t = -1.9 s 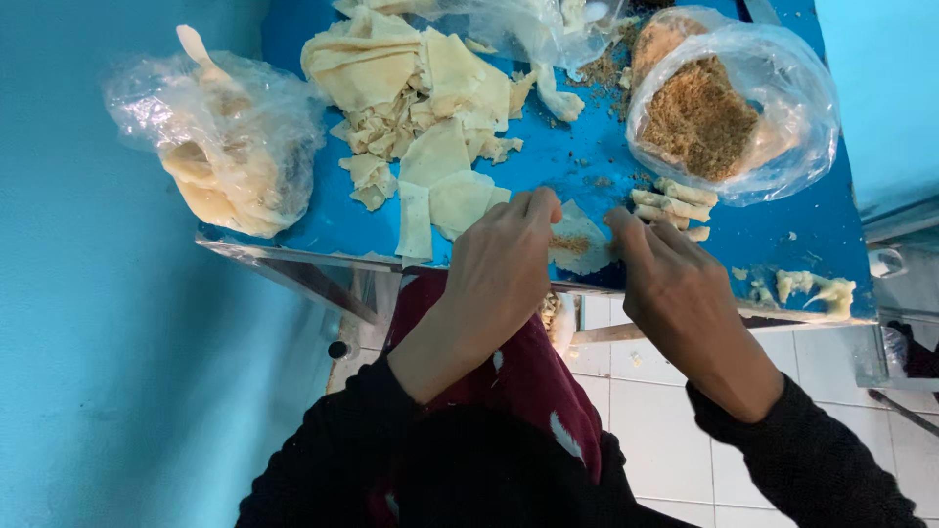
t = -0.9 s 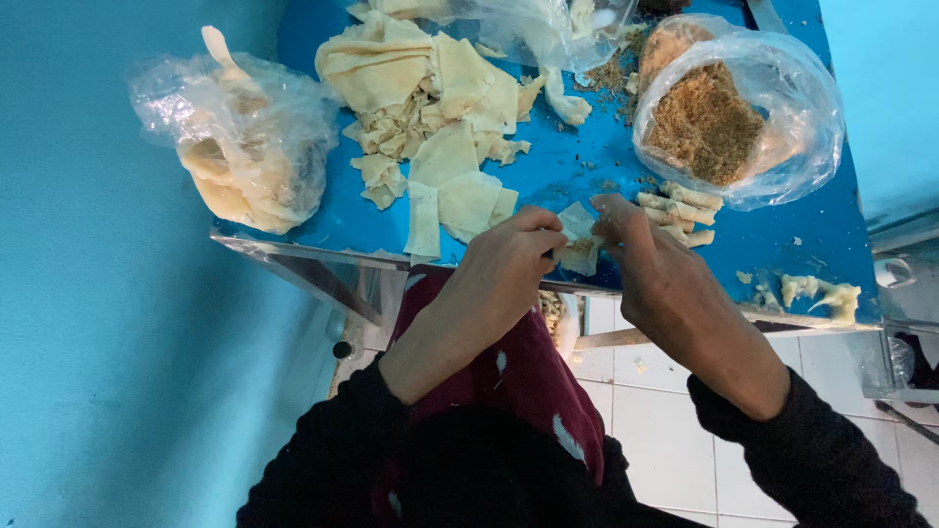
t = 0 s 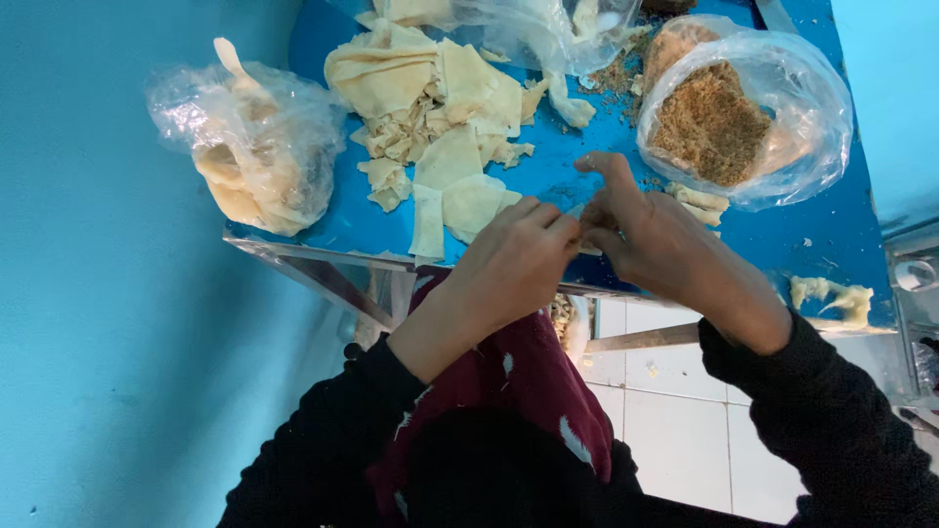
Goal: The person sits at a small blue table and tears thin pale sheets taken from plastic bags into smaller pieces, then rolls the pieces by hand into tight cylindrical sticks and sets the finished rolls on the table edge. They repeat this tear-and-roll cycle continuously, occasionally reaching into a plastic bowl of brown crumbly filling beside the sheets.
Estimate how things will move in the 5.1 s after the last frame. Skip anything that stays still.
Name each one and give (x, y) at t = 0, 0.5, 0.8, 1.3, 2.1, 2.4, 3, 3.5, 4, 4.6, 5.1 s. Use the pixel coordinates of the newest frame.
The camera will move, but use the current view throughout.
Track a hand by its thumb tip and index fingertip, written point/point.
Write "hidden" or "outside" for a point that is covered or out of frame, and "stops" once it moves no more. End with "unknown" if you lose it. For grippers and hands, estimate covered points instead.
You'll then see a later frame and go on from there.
small pale pastry wrapper (roll): (582, 232) (574, 227) (577, 210) (577, 226) (578, 207) (571, 203) (578, 210) (577, 198) (581, 191) (577, 176) (573, 213)
left hand: (565, 258)/(565, 243) (567, 218)/(566, 213) (564, 242)/(570, 223) (568, 212)/(563, 215) (557, 234)/(563, 220) (545, 251)/(551, 222) (552, 231)/(552, 215) (582, 225)/(567, 156) (572, 234)/(567, 177) (544, 204)/(563, 150) (558, 209)/(564, 198)
right hand: (588, 236)/(583, 170) (592, 234)/(579, 172) (597, 228)/(589, 167) (590, 223)/(581, 158) (592, 231)/(599, 166) (604, 245)/(598, 212) (597, 219)/(604, 170) (638, 238)/(596, 159) (640, 228)/(606, 139) (594, 187)/(607, 107) (585, 223)/(602, 138)

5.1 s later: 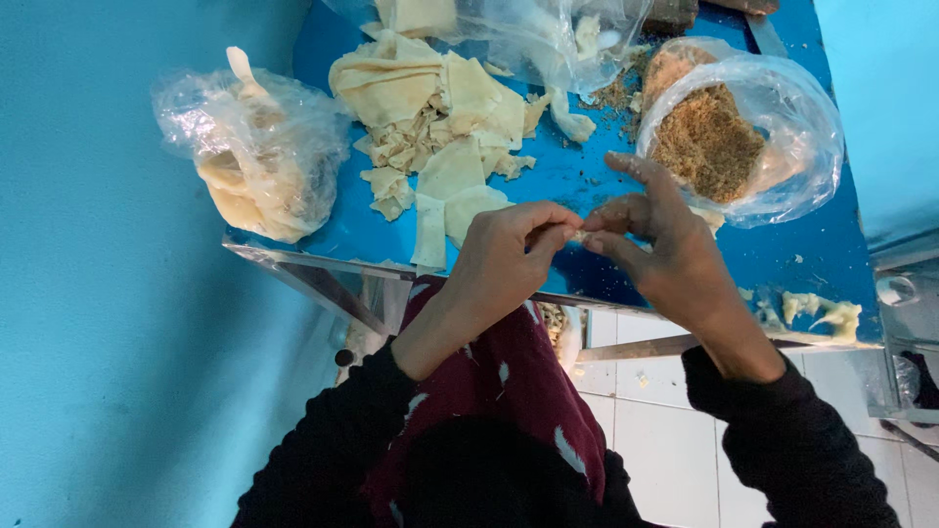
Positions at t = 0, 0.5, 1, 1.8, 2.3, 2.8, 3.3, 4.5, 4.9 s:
small pale pastry wrapper (roll): (581, 235) (584, 233) (572, 233) (571, 228) (567, 219) (570, 210) (554, 224) (569, 234) (566, 235)
left hand: (567, 230)/(572, 220) (571, 233)/(571, 235) (560, 227)/(562, 221) (541, 229)/(562, 204) (545, 252)/(548, 191) (546, 223)/(540, 167) (541, 218)/(548, 195) (560, 236)/(560, 203) (561, 234)/(560, 204)
right hand: (593, 244)/(611, 163) (605, 233)/(605, 171) (622, 248)/(594, 189) (617, 223)/(612, 160) (630, 236)/(609, 163) (585, 224)/(613, 146) (788, 292)/(753, 256) (628, 267)/(579, 228) (615, 254)/(618, 198)

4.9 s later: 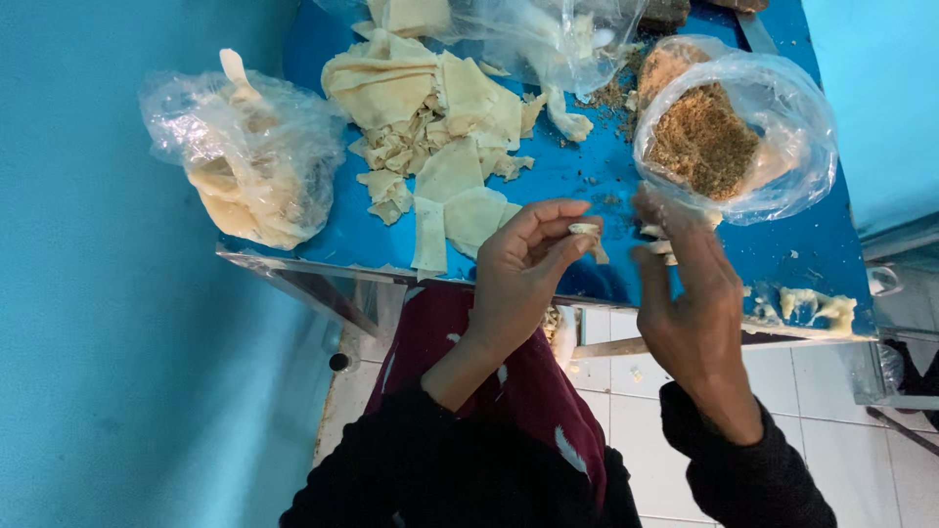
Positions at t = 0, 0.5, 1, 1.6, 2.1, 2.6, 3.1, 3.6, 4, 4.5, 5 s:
small pale pastry wrapper (roll): (588, 239) (597, 235) (602, 247) (738, 258) hidden hidden hidden hidden hidden hidden hidden
bunch of rolled pastry sticks: (663, 239) (663, 239) (663, 239) (663, 239) (748, 248) (775, 244) (817, 404) hidden hidden hidden hidden
small stack of cut pastry sheets: (477, 219) (477, 219) (477, 219) (477, 219) (477, 219) (477, 219) (477, 219) (477, 219) (477, 219) (477, 219) (498, 202)
left hand: (583, 238)/(581, 207) (580, 235)/(587, 216) (579, 232)/(589, 216) (673, 279)/(678, 210) (684, 259)/(699, 209) (713, 237)/(709, 199) (755, 410)/(757, 376) (641, 304)/(636, 308) (587, 300)/(592, 311) (541, 330)/(547, 307) (480, 189)/(473, 155)
right hand: (639, 257)/(645, 201) (599, 257)/(651, 183) (616, 267)/(667, 198) (732, 275)/(738, 205) (705, 289)/(710, 190) (725, 259)/(725, 201) (765, 427)/(762, 366) (633, 312)/(622, 304) (624, 321)/(621, 321) (635, 331)/(626, 311) (509, 150)/(502, 119)

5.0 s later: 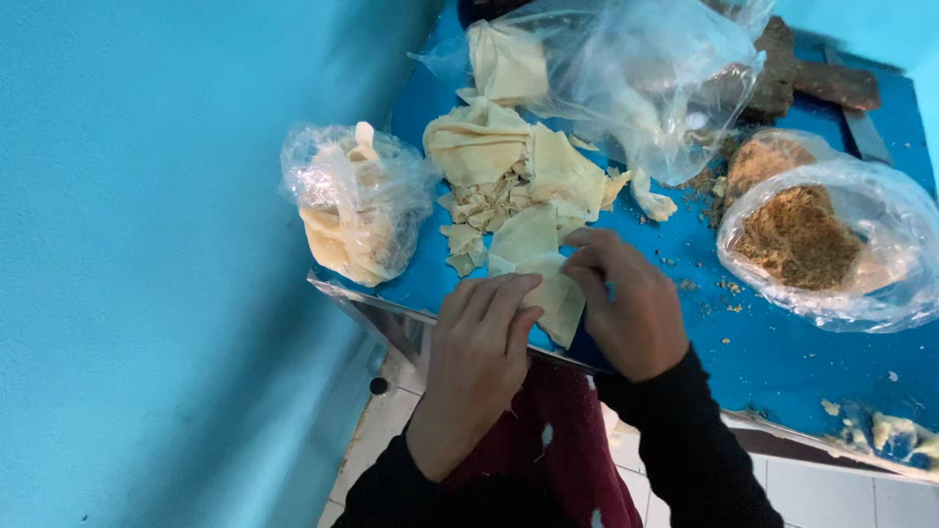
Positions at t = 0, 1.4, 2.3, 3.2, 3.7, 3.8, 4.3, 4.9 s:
small pale pastry wrapper (roll): hidden (740, 363) (713, 340) (698, 417) (682, 399) (696, 398) (671, 371) (659, 381)
small stack of cut pastry sheets: (555, 299) (560, 325) (533, 281) (546, 325) (526, 316) stops
left hand: (538, 309)/(537, 276) (561, 345)/(566, 293) (527, 323)/(526, 307) (548, 345)/(539, 291) (679, 400)/(677, 397) (683, 398)/(682, 396) (661, 442)/(692, 410) (658, 464)/(677, 436)
right hand: (574, 267)/(572, 237) (796, 386)/(824, 304) (721, 341)/(735, 270) (738, 424)/(754, 336) (746, 436)/(769, 360) (758, 432)/(785, 356) (712, 442)/(774, 365) outside

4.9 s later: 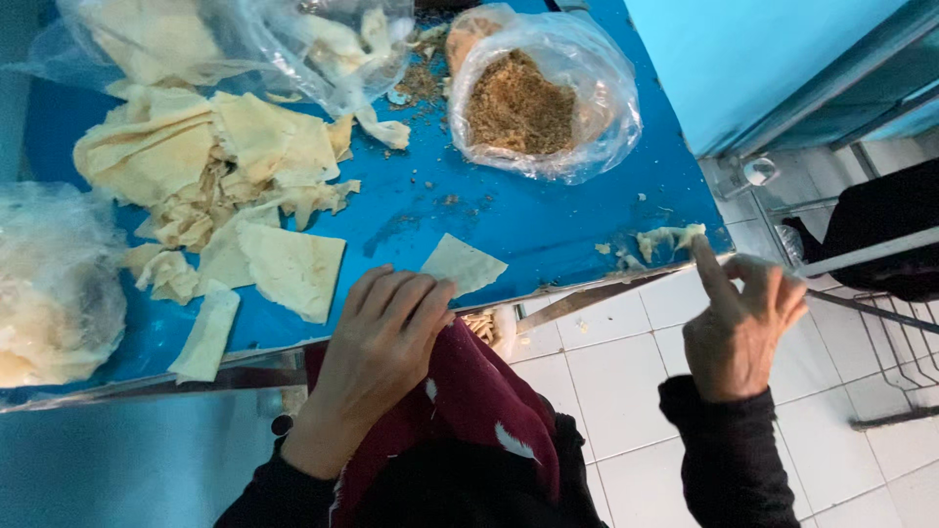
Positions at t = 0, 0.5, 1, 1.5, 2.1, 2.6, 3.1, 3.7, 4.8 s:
small pale pastry wrapper (roll): (462, 267) (462, 267) (462, 267) (462, 267) (462, 267) (462, 267) (471, 254) stops
left hand: (449, 318)/(449, 286) (437, 317)/(449, 281) (410, 313)/(417, 279) (417, 305)/(415, 280) (397, 273)/(369, 254) (400, 273)/(382, 268) (420, 278)/(403, 280) (417, 296)/(425, 273) (420, 299)/(426, 282)
right hand: (744, 300)/(694, 250) (579, 251)/(516, 232) (496, 251)/(432, 245) (527, 86)/(498, 33) (515, 89)/(499, 42) (450, 266)/(418, 236) (501, 253)/(474, 223) (493, 258)/(460, 200) (483, 266)/(456, 201)

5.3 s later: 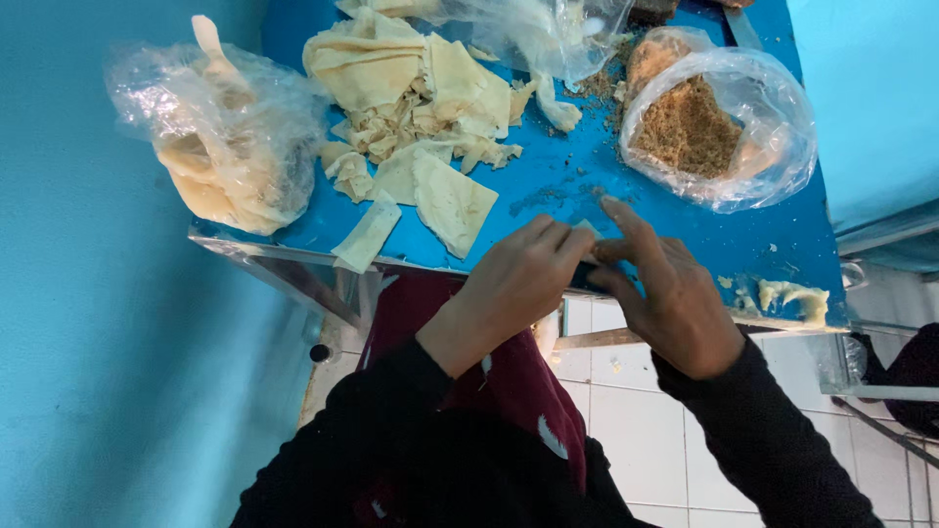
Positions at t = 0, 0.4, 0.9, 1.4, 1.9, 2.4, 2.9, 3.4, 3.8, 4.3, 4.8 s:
small pale pastry wrapper (roll): (588, 241) (595, 230) (595, 250) (613, 248) (606, 233) (591, 234) (603, 168) (616, 180) (626, 190) (691, 217) (691, 217)
small stack of cut pastry sheets: (452, 202) (452, 202) (452, 202) (452, 202) (452, 202) (474, 223) (556, 214) (608, 199) (519, 246) (520, 233) (538, 234)
left hand: (566, 259)/(578, 242) (578, 262)/(583, 247) (576, 236)/(575, 236) (576, 264)/(582, 250) (563, 231)/(549, 195) (462, 190)/(477, 183) (559, 201)/(558, 173) (488, 227)/(492, 191) (505, 225)/(517, 212) (528, 238)/(526, 201) (524, 248)/(527, 209)
right hand: (603, 281)/(610, 203) (611, 244)/(616, 183) (603, 241)/(603, 174) (623, 252)/(630, 199) (623, 254)/(619, 188) (603, 245)/(606, 195) (587, 201)/(583, 128) (626, 180)/(636, 131) (595, 223)/(610, 151) (548, 259)/(569, 199) (552, 254)/(588, 195)

